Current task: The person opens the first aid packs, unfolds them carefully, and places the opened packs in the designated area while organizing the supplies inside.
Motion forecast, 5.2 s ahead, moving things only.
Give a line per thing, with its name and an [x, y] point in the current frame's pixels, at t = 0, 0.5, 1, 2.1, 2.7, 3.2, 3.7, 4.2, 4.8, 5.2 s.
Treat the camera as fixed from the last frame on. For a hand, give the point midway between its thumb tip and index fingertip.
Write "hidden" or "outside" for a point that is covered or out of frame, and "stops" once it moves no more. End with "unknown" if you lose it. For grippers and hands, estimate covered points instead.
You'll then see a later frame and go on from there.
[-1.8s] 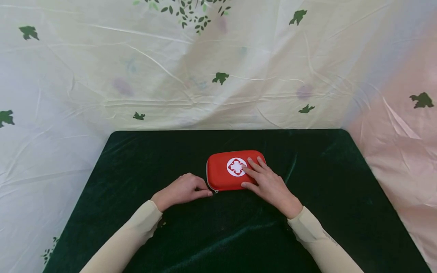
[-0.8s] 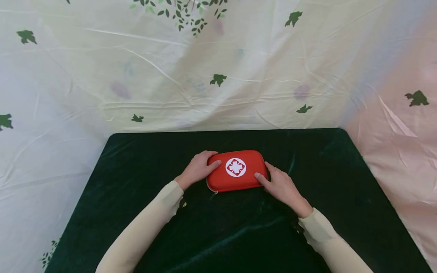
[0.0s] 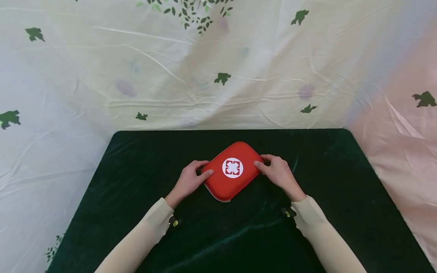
red first aid case: [233, 171] [232, 172] [233, 173] [232, 174] [233, 173] [233, 172] [234, 172] [236, 171] [239, 172] [243, 172]
left hand: [212, 167] [212, 176] [214, 182] [215, 179] [213, 171] [211, 166] [220, 161] [223, 159] [221, 168] [220, 172]
right hand: [259, 159] [253, 152] [248, 149] [243, 149] [243, 158] [240, 165] [231, 172] [238, 171] [254, 168] [267, 167]

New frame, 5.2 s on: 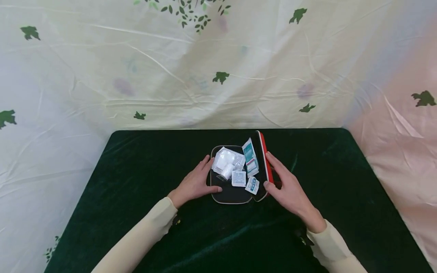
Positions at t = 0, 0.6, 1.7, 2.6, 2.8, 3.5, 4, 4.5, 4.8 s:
red first aid case: [242, 171] [248, 172] [251, 175] hidden hidden [250, 175] stops
teal and white dressing packet: [250, 157] [250, 157] [250, 157] [254, 161] [254, 162] [254, 161] [270, 159] [283, 160] [285, 163]
right hand: [265, 167] [282, 164] [285, 167] [262, 157] [259, 158] [262, 155] [278, 154] [291, 157] [292, 159]

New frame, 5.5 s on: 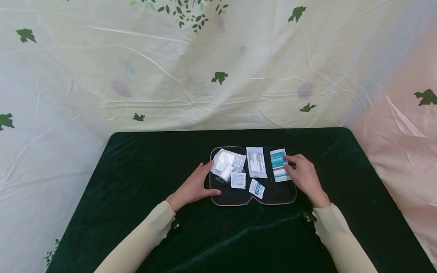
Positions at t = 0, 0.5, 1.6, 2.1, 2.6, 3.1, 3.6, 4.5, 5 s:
teal and white dressing packet: [281, 165] [274, 165] [270, 165] [268, 166] [267, 166] [268, 167] [267, 166] [264, 167] [261, 167]
right hand: [286, 161] [281, 161] [276, 162] [275, 162] [274, 160] [274, 160] [275, 159] [274, 158] [263, 156]

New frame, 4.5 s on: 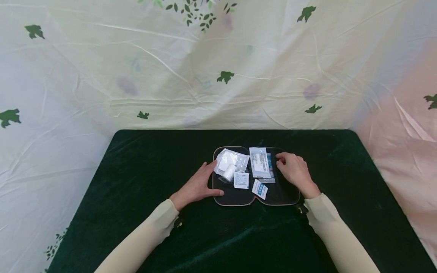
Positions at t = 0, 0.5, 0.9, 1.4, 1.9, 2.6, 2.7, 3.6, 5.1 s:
long white swab packet: [259, 162] [259, 162] [260, 164] [259, 165] [263, 163] [277, 162] [280, 162] [288, 163] [281, 167]
right hand: [278, 158] [267, 157] [264, 158] [264, 159] [271, 158] [286, 155] [289, 155] [298, 157] [288, 162]

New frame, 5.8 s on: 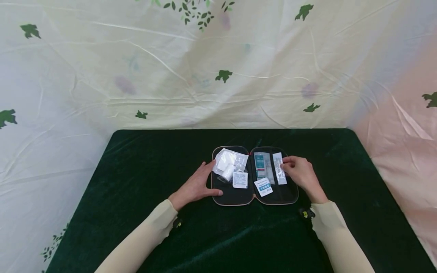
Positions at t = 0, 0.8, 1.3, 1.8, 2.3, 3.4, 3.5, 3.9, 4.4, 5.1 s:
long white swab packet: [275, 168] [272, 167] [269, 167] [264, 166] stops
small blue and white wipe sachet: [264, 187] [264, 187] [264, 187] [264, 187] [264, 187] [263, 186] [263, 187] [265, 185] [273, 184] [283, 185]
right hand: [282, 162] [279, 160] [276, 160] [276, 161] [275, 159] [267, 181] [267, 182] [269, 180] [278, 177] [288, 178]

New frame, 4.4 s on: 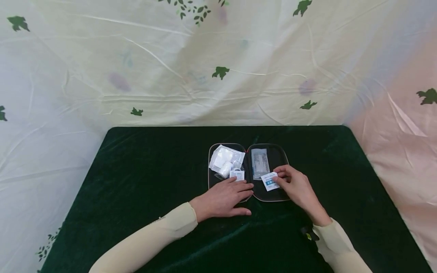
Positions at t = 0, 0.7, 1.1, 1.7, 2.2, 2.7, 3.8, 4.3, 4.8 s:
small blue and white wipe sachet: [270, 181] [280, 182] [285, 182] [283, 186] [277, 188] [276, 188] [271, 190] [269, 190] [267, 191]
right hand: [275, 174] [285, 175] [291, 176] [287, 181] [282, 182] [280, 182] stops

